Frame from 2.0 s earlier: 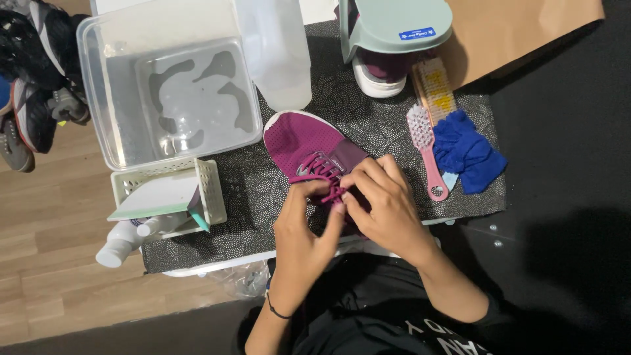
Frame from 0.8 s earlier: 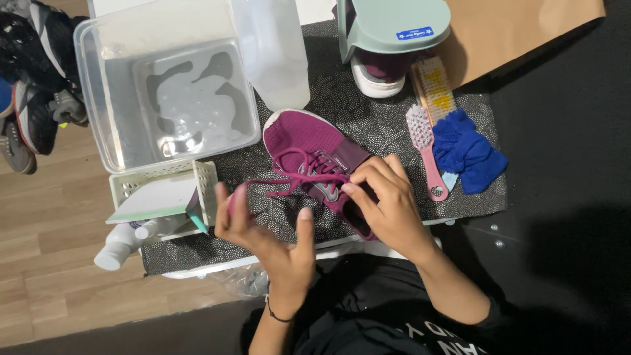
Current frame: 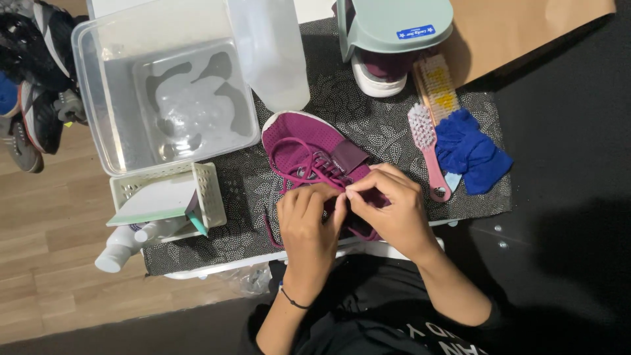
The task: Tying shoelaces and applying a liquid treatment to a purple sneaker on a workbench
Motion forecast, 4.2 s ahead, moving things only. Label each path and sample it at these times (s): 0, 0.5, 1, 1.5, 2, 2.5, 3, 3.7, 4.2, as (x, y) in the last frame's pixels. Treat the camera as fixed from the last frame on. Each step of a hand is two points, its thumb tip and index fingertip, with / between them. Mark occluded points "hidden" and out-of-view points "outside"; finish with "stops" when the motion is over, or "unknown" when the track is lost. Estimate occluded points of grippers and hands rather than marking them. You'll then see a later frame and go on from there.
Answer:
magenta shoelace: (312, 176) (315, 177) (316, 175) (315, 176) (315, 175) (316, 178) (317, 180) (315, 183) (331, 195)
left hand: (344, 194)/(335, 198) (348, 204)/(342, 201) (349, 212)/(342, 205) (343, 209)/(337, 202) (343, 204)/(335, 192) (351, 211)/(341, 208) (342, 208)/(335, 204) (334, 202)/(326, 204) (305, 195)/(302, 192)
right hand: (346, 191)/(350, 190) (345, 202)/(353, 201) (347, 204)/(354, 201) (344, 201)/(355, 202) (350, 194)/(352, 193) (346, 207)/(356, 204) (348, 212)/(354, 211) (344, 208)/(343, 207) (364, 207)/(365, 214)

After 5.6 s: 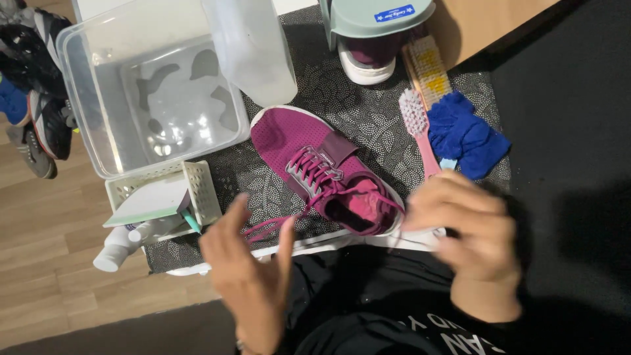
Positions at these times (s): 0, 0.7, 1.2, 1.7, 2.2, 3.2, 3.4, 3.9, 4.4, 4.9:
purple sneaker with white sole: (323, 172) (318, 171) (318, 172) (319, 176) (319, 174) (315, 171) (315, 169) (307, 173) (309, 176) (341, 164)
magenta shoelace: (321, 192) (319, 186) (328, 194) (334, 190) (327, 185) (313, 177) (312, 177) (307, 180) (315, 186) (335, 200)
left hand: (294, 217)/(243, 202) (329, 212)/(326, 201) (328, 212)/(324, 201) (307, 197)/(302, 208) outside/(155, 335) (321, 198)/(314, 187) (318, 201)/(313, 194) (322, 208)/(307, 208) (307, 207)/(294, 204) (253, 301)/(267, 272)
right hand: (435, 247)/(407, 231) (338, 209)/(342, 195) (343, 189)/(342, 190) (519, 172)/(523, 160) (601, 136)/(551, 136) (327, 188)/(332, 183) (330, 192)/(335, 183) (327, 183)/(334, 186) (336, 181)/(340, 186) (375, 173)/(381, 181)

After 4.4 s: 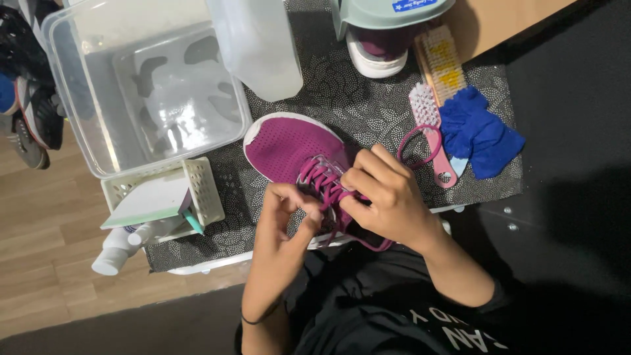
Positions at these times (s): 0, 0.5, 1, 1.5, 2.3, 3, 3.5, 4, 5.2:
purple sneaker with white sole: (320, 177) (355, 166) (344, 183) (342, 184) (346, 188) (343, 187) (335, 192) (333, 196) (326, 196)
magenta shoelace: (326, 188) (349, 206) (334, 203) (339, 199) (364, 170) (346, 170) (352, 193) (351, 228) (315, 181)
left hand: (317, 210)/(305, 208) (266, 315)/(278, 281) (184, 262)/(172, 247) (112, 346)/(69, 327) (368, 185)/(360, 144) (351, 214)/(349, 197) (330, 203)/(334, 185) (334, 223)/(319, 235) (306, 216)/(307, 199)
right hand: (348, 183)/(353, 189) (390, 176)/(398, 186) (371, 185)/(382, 193) (360, 183)/(369, 187) (346, 199)/(354, 192) (351, 229)/(369, 228) (435, 174)/(397, 169) (585, 173)/(583, 158) (327, 207)/(332, 200)

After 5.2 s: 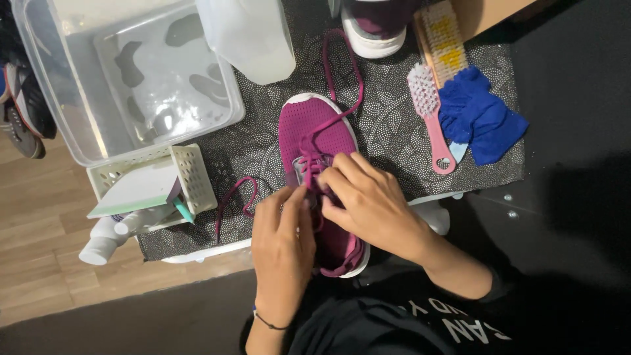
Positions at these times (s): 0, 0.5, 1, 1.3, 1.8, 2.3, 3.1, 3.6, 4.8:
purple sneaker with white sole: (323, 183) (322, 181) (323, 182) (326, 182) (330, 181) (326, 182) (331, 176) (334, 172) (337, 171)
magenta shoelace: (313, 168) (318, 175) (347, 191) (348, 207) (321, 168) (320, 171) (325, 172) (302, 180) (361, 162)
left hand: (304, 204)/(304, 186) (313, 210)/(304, 180) (305, 198)/(302, 193) (305, 191)/(311, 193) (312, 196)/(292, 159) (316, 188)/(304, 173) (323, 186)/(314, 161) (275, 175)/(279, 173) (292, 178)/(299, 180)
right hand: (325, 195)/(330, 188) (319, 203)/(338, 211) (502, 168)/(463, 141) (395, 245)/(427, 238) (317, 183)/(300, 166) (331, 159)/(320, 157) (324, 166)/(315, 162) (309, 182)/(295, 161) (469, 108)/(464, 93)

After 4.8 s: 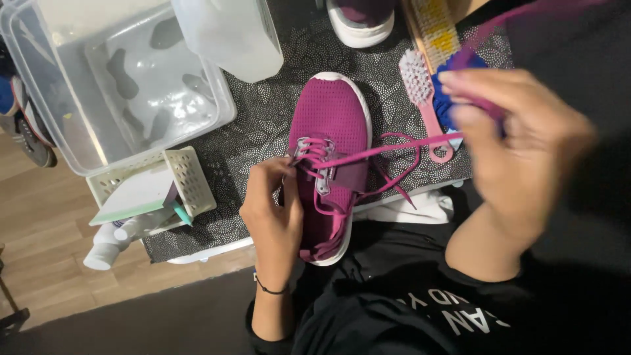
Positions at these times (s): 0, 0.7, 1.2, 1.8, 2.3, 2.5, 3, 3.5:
magenta shoelace: (350, 158) (323, 155) (320, 155) (325, 147) (326, 152) (322, 147) (315, 153) (322, 150)
left hand: (284, 177)/(290, 179) (306, 182)/(317, 173) (304, 167)/(309, 165) (316, 169)/(324, 168) (289, 170)/(308, 149) (319, 176)/(328, 169) (254, 168)/(249, 152) (289, 158)/(302, 157)
right hand: (458, 95)/(451, 80) (321, 172)/(333, 174) (322, 189)/(328, 162) (332, 182)/(335, 176) (336, 194)/(338, 178) (336, 195)/(343, 183) (339, 196)/(352, 186) (347, 201)/(350, 182)

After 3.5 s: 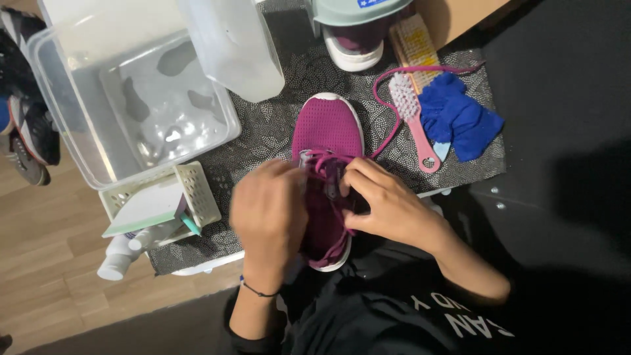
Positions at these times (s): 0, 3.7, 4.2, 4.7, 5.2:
purple sneaker with white sole: (326, 179) (335, 144) stops
magenta shoelace: (322, 164) (333, 133) (333, 133) (333, 133) (329, 131)
right hand: (345, 211)/(347, 192) (460, 268)/(477, 228) unknown

